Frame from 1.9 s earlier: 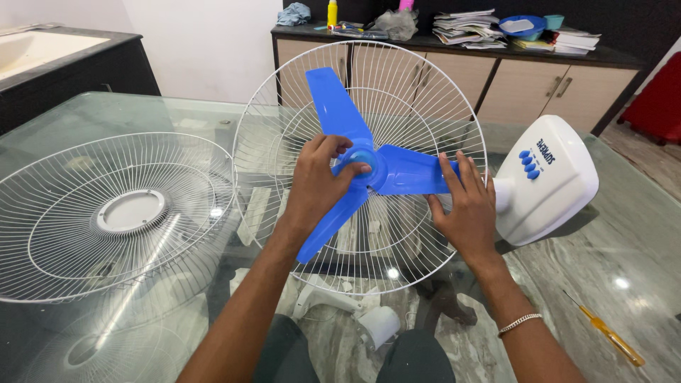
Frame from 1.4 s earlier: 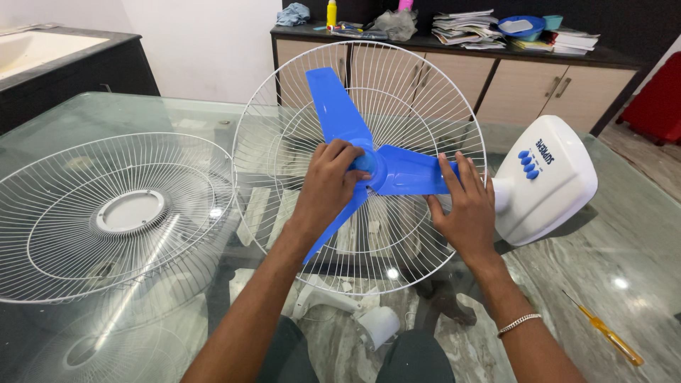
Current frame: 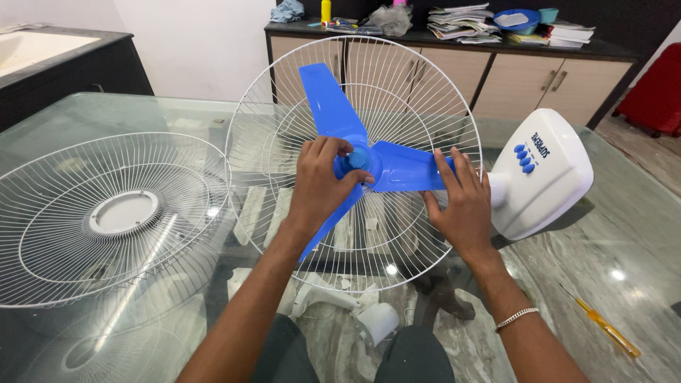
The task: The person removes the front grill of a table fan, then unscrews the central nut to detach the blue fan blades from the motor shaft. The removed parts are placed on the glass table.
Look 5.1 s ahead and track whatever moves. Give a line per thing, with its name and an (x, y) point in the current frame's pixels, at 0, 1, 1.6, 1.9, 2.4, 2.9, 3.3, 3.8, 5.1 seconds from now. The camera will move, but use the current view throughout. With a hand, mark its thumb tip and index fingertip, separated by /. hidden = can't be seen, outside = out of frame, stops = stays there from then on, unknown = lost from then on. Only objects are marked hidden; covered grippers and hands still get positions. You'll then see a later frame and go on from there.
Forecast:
left hand: (372, 179)/(350, 153) (371, 180)/(357, 150) (374, 178)/(355, 152) (369, 180)/(357, 150) (372, 195)/(354, 154) (374, 190)/(351, 157) (346, 186)/(356, 138) (364, 182)/(373, 159) (371, 176)/(354, 156)

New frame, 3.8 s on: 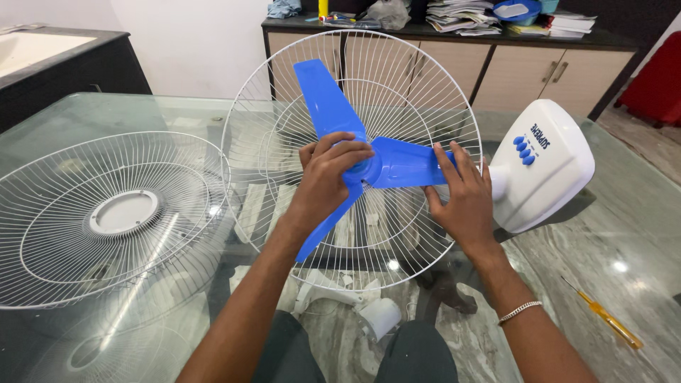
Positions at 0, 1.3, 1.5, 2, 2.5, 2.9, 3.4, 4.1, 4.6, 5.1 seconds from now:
left hand: (362, 176)/(372, 153) (370, 171)/(353, 151) (357, 172)/(371, 151) (364, 166)/(370, 152) (372, 170)/(347, 149) (354, 168)/(366, 151) (372, 176)/(349, 152) (372, 172)/(353, 152) (372, 169)/(346, 145) (340, 164)/(349, 131)

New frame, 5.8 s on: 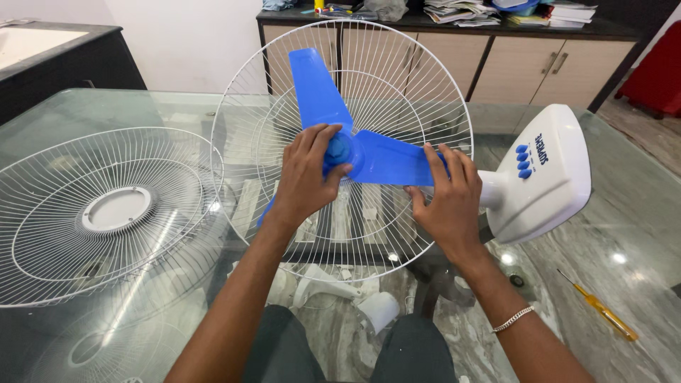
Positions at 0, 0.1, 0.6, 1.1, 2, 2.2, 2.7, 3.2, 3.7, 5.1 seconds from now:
left hand: (347, 169)/(336, 128) (354, 169)/(334, 132) (349, 161)/(327, 140) (350, 162)/(331, 140) (337, 160)/(329, 131) (336, 165)/(327, 136) (336, 158)/(321, 142) (332, 161)/(312, 143) (335, 158)/(314, 137) (363, 174)/(343, 148)
right hand: (410, 190)/(427, 148) (404, 188)/(427, 149) (427, 174)/(455, 138) (428, 171)/(458, 143) (443, 161)/(465, 119) (448, 158)/(472, 117) (449, 158)/(469, 118) (449, 156)/(471, 116) (451, 158)/(471, 118) (453, 163)/(469, 127)

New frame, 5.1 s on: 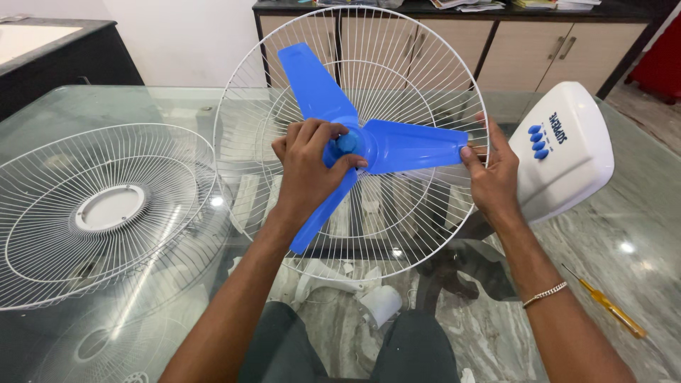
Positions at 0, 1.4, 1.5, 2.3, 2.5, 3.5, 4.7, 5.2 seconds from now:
left hand: (366, 165)/(345, 138) (338, 176)/(357, 132) (354, 160)/(348, 119) (350, 175)/(357, 132) (374, 163)/(345, 121) (361, 162)/(355, 121) (366, 164)/(343, 140) (359, 159)/(345, 140)
right hand: (460, 151)/(477, 113) (395, 184)/(408, 134) stops

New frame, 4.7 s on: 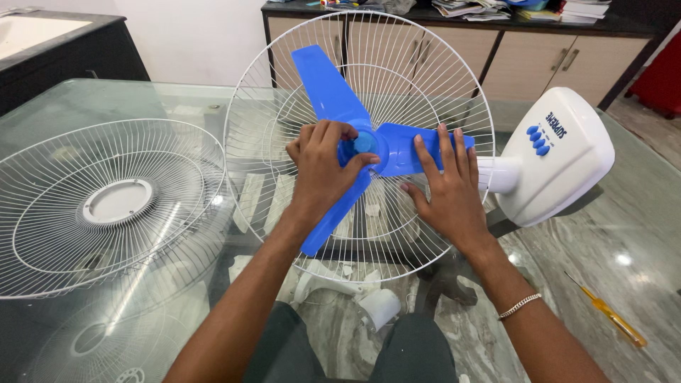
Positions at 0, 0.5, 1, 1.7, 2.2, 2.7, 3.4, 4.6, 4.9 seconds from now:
left hand: (375, 165)/(353, 140) (368, 159)/(355, 140) (379, 163)/(355, 141) (373, 156)/(359, 137) (377, 163)/(357, 138) (378, 164)/(356, 137) (367, 161)/(374, 133) (366, 167)/(378, 124) (381, 162)/(354, 140)

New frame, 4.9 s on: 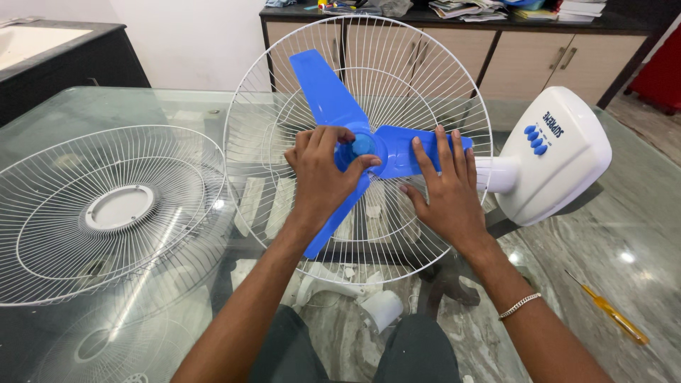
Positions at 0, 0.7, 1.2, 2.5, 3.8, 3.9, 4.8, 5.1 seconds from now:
left hand: (379, 165)/(352, 143) (367, 158)/(357, 142) (382, 166)/(356, 142) (360, 168)/(374, 143) (385, 162)/(353, 133) (386, 165)/(357, 138) (382, 163)/(361, 142) (384, 174)/(370, 140)

